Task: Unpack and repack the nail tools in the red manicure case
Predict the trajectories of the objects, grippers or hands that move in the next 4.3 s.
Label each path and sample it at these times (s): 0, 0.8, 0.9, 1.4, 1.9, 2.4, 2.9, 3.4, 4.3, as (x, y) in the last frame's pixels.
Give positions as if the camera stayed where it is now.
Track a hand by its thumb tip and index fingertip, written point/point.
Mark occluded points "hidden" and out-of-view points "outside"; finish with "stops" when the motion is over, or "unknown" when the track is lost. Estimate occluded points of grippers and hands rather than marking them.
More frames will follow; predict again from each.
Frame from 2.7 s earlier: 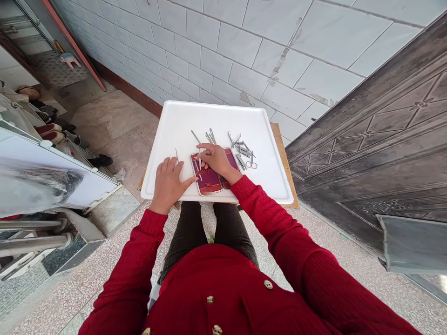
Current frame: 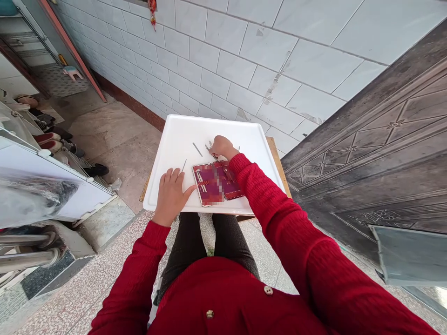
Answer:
slim steel nail tool: hidden (204, 168) (203, 169) (201, 172) (201, 177) stops
thin steel nail pick: hidden hidden hidden (209, 152) (209, 152) (209, 152) (209, 152) (208, 157) (208, 167)

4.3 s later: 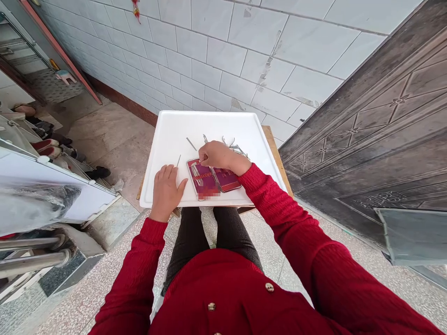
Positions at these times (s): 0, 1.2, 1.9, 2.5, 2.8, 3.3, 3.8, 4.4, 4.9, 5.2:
thin steel nail pick: (200, 161) (199, 165) (199, 166) (198, 170) (198, 171) hidden hidden (198, 172) stops
needle-thin steel tool: (179, 161) (179, 161) (179, 161) (179, 161) (179, 161) (178, 164) (180, 166) (200, 163) stops
right hand: (206, 163)/(204, 165) (198, 165)/(194, 154) (197, 164)/(195, 157) (202, 163)/(196, 165) (201, 164)/(197, 165) (180, 159)/(181, 156) (180, 161)/(181, 164) (203, 161)/(204, 166) (201, 162)/(203, 167) (202, 167)/(205, 171)

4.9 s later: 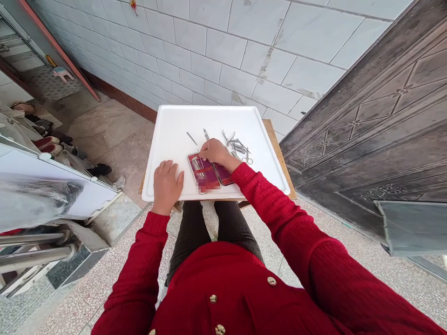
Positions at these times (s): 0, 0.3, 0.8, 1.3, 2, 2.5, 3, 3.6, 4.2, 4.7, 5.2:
needle-thin steel tool: (199, 155) (199, 158) (205, 172) (204, 175) (203, 171) (204, 170) hidden hidden hidden hidden hidden
right hand: (201, 156)/(203, 161) (202, 161)/(205, 165) (208, 175)/(208, 171) (207, 178)/(211, 175) (207, 175)/(208, 176) (208, 174)/(208, 175) (216, 141)/(212, 143) (212, 139)/(209, 140) (197, 141)/(198, 142) unknown

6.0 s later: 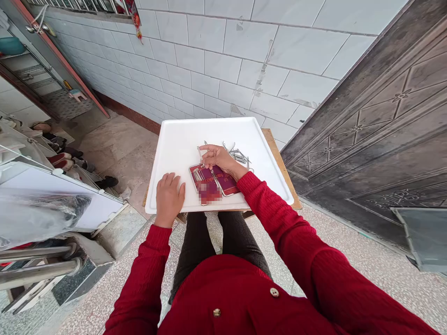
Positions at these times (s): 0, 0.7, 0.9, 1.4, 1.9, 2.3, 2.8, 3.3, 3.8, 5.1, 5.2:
flat steel cuticle pusher: (200, 156) (207, 157) (206, 162) (203, 166) (205, 171) (205, 172) (204, 172) (204, 173) stops
left hand: (183, 183)/(181, 178) (183, 183)/(181, 179) (183, 183)/(182, 179) (183, 184)/(183, 179) (184, 184)/(182, 178) (201, 196)/(195, 180) (207, 204)/(198, 178) stops
right hand: (200, 163)/(199, 151) (201, 158)/(206, 160) (199, 156)/(203, 163) (198, 162)/(200, 165) (198, 164)/(198, 159) (200, 166)/(201, 161) (201, 165)/(200, 161) (202, 165)/(200, 164) (203, 167)/(201, 169) (210, 156)/(209, 154) (210, 157)/(208, 155)

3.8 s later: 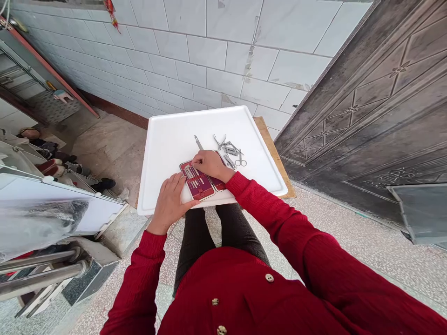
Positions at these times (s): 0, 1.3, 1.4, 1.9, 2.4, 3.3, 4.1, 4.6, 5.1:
flat steel nail tool: (198, 143) (194, 144) (193, 145) (194, 150) (194, 151) (196, 166) (197, 170) stops
right hand: (194, 164)/(193, 166) (201, 152)/(199, 150) (201, 152)/(199, 150) (201, 154)/(200, 154) (194, 157)/(196, 153) (197, 167)/(189, 156) (195, 164)/(192, 161) (201, 156)/(199, 158) (202, 148)/(202, 142)

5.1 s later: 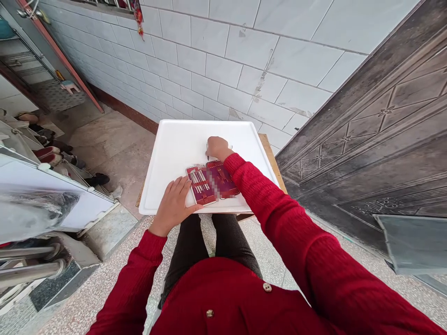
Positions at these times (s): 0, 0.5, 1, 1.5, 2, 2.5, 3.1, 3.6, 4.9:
pointed steel nail file: (207, 152) (207, 148) (208, 151) (207, 157) (206, 164) (202, 162) (203, 162) (204, 168) (206, 173)

